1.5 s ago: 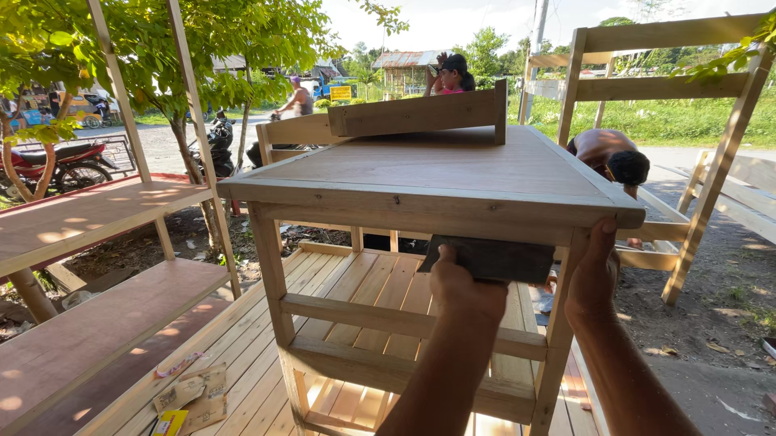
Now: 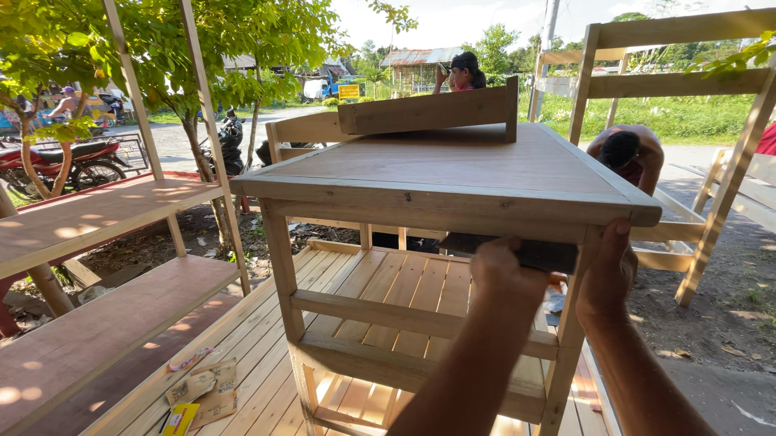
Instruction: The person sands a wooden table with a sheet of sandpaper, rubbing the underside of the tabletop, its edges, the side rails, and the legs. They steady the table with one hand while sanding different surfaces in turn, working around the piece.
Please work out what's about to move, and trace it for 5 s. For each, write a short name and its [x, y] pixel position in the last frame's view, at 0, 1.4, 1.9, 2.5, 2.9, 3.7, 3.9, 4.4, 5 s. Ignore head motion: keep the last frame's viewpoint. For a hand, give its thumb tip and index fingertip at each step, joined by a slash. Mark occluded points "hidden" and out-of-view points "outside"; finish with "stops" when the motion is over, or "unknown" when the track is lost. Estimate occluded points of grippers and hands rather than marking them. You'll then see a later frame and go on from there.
black sandpaper sheet: [509, 251] [272, 191] [254, 197] [401, 218] [452, 247] [533, 261] [548, 280] [552, 290] [560, 275]
left hand: [512, 237]/[510, 226] [309, 199]/[278, 198] [278, 188]/[259, 189] [425, 230]/[382, 215] [480, 261]/[460, 227] [552, 263]/[577, 272] [561, 292]/[581, 296] [569, 292]/[580, 291] [568, 286]/[586, 285]
right hand: [628, 227]/[604, 211] [604, 220]/[576, 243] [604, 221]/[576, 248] [620, 227]/[572, 247] [616, 239]/[569, 243] [627, 256]/[588, 239] [625, 264]/[586, 245] [624, 259]/[578, 250] [627, 264]/[577, 253]

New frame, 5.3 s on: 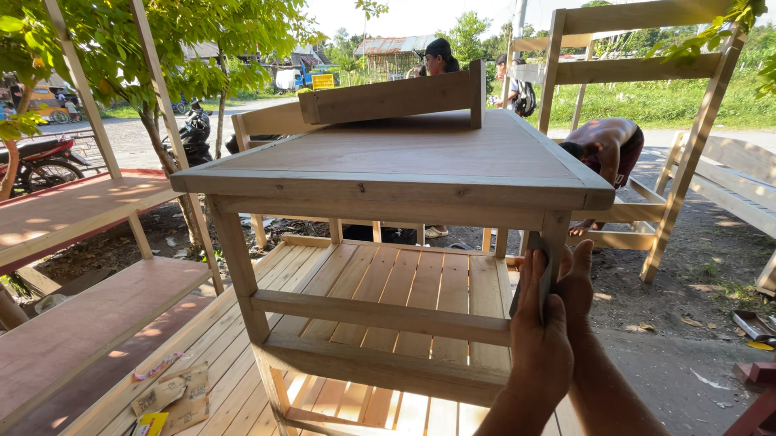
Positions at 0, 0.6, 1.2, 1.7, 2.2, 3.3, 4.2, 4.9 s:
black sandpaper sheet: [537, 276] [517, 262] [532, 258] [541, 267] [486, 298] [447, 331] [301, 297] [351, 299]
left hand: [550, 289]/[538, 255] [528, 274]/[547, 280] [543, 277]/[541, 252] [552, 286]/[531, 243] [467, 289]/[486, 286] [463, 356]/[474, 316] [332, 292]/[339, 289] [396, 310]/[389, 291]
right hand: [593, 249]/[545, 241] [582, 247]/[549, 229] [555, 240]/[532, 226] [554, 244]/[531, 235] [559, 238]/[536, 235] [527, 272]/[550, 273] [524, 279]/[527, 280] [530, 278]/[533, 278]

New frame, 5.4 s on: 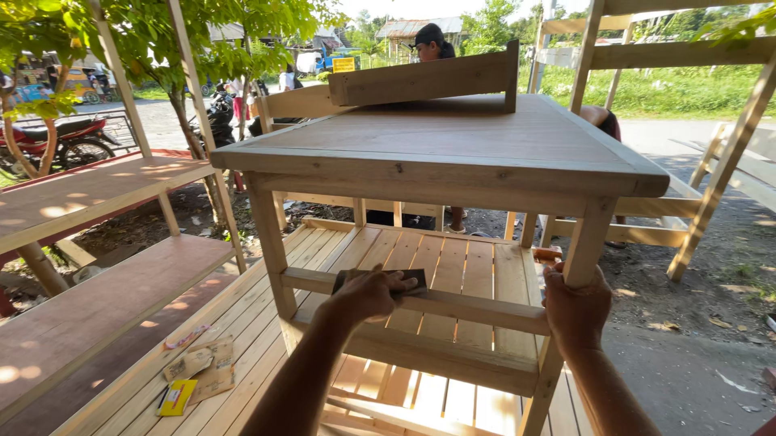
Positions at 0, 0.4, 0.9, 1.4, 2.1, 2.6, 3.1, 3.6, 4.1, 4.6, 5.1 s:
black sandpaper sheet: [381, 283] [429, 303] [440, 301] [447, 299] [436, 289] [436, 293] [387, 290] [368, 287] [347, 273] [459, 306] [463, 316]
left hand: [415, 298]/[425, 282] [464, 310]/[478, 300] [482, 304]/[500, 305] [502, 303]/[511, 301] [452, 297]/[446, 296] [461, 298]/[452, 298] [413, 292]/[414, 289] [393, 292]/[385, 289] [370, 285]/[356, 287] [480, 342]/[508, 311] [488, 337]/[504, 300]
right hand: [549, 270]/[555, 270] [548, 263]/[556, 268] [550, 260]/[557, 265] [550, 261]/[558, 255] [548, 263]/[561, 260] [551, 262]/[571, 258] [549, 263]/[570, 264] [552, 263]/[576, 265] [551, 261]/[572, 265] [549, 266]/[561, 269] [547, 263]/[557, 269]

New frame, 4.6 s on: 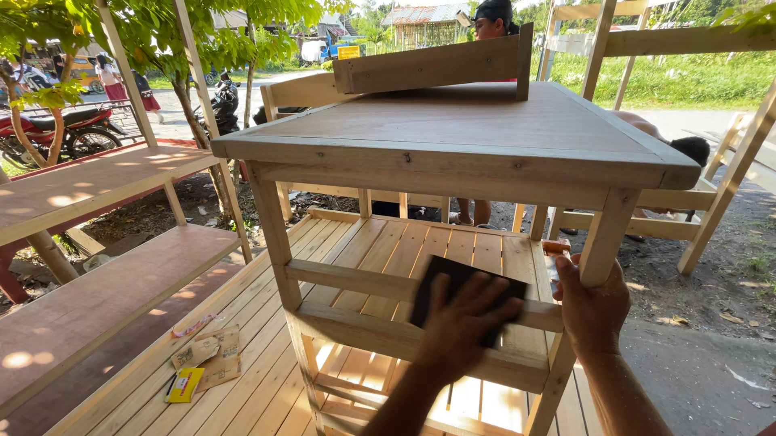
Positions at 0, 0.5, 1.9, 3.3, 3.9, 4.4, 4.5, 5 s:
black sandpaper sheet: [467, 300] [471, 310] [471, 304] [433, 297] [460, 297] [499, 296] [486, 298] [445, 297]
left hand: [488, 337]/[517, 306] [496, 331]/[514, 295] [508, 319]/[516, 300] [455, 306]/[475, 287] [504, 300]/[501, 297] [565, 311]/[550, 306] [538, 299]/[519, 301] [476, 300]/[495, 283]

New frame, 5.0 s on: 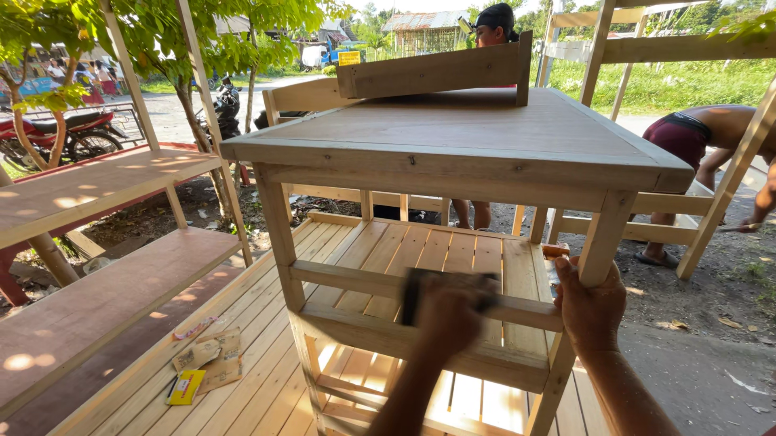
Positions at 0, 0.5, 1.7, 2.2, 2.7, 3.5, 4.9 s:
black sandpaper sheet: [446, 298] [338, 285] [280, 271] [273, 276] [274, 260] [262, 214] [278, 252]
left hand: [477, 301]/[495, 284] [366, 286]/[370, 256] [283, 257]/[273, 241] [285, 258]/[285, 256] [283, 250]/[276, 236] [272, 218]/[281, 228] [303, 264]/[307, 225]
right hand: [559, 261]/[570, 264] [572, 271]/[622, 255] [394, 303]/[405, 289] [396, 300]/[404, 290] [382, 288]/[384, 283] stops

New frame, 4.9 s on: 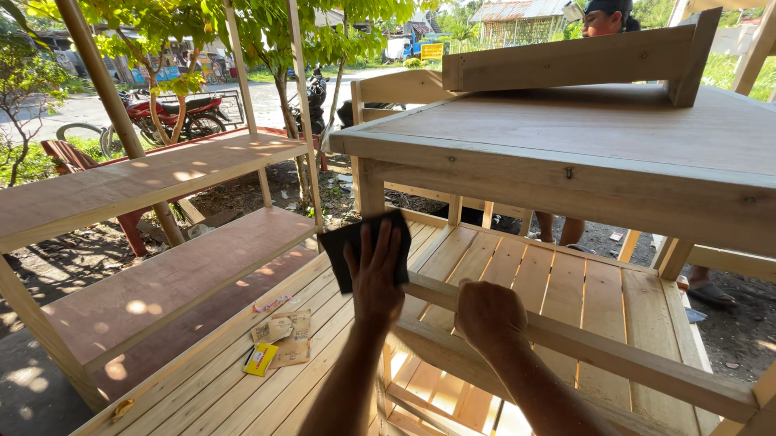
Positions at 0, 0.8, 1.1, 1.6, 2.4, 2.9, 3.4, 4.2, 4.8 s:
black sandpaper sheet: [365, 251] [379, 253] [379, 240] [384, 241] [376, 247] [372, 252] [368, 245] [373, 243] [379, 225]
left hand: [389, 266]/[398, 225] [401, 251]/[397, 220] [401, 242]/[398, 209] [409, 244]/[394, 229] [399, 250]/[394, 227] [399, 251]/[396, 239] [395, 256]/[390, 233] [400, 247]/[392, 229] [406, 236]/[394, 230]

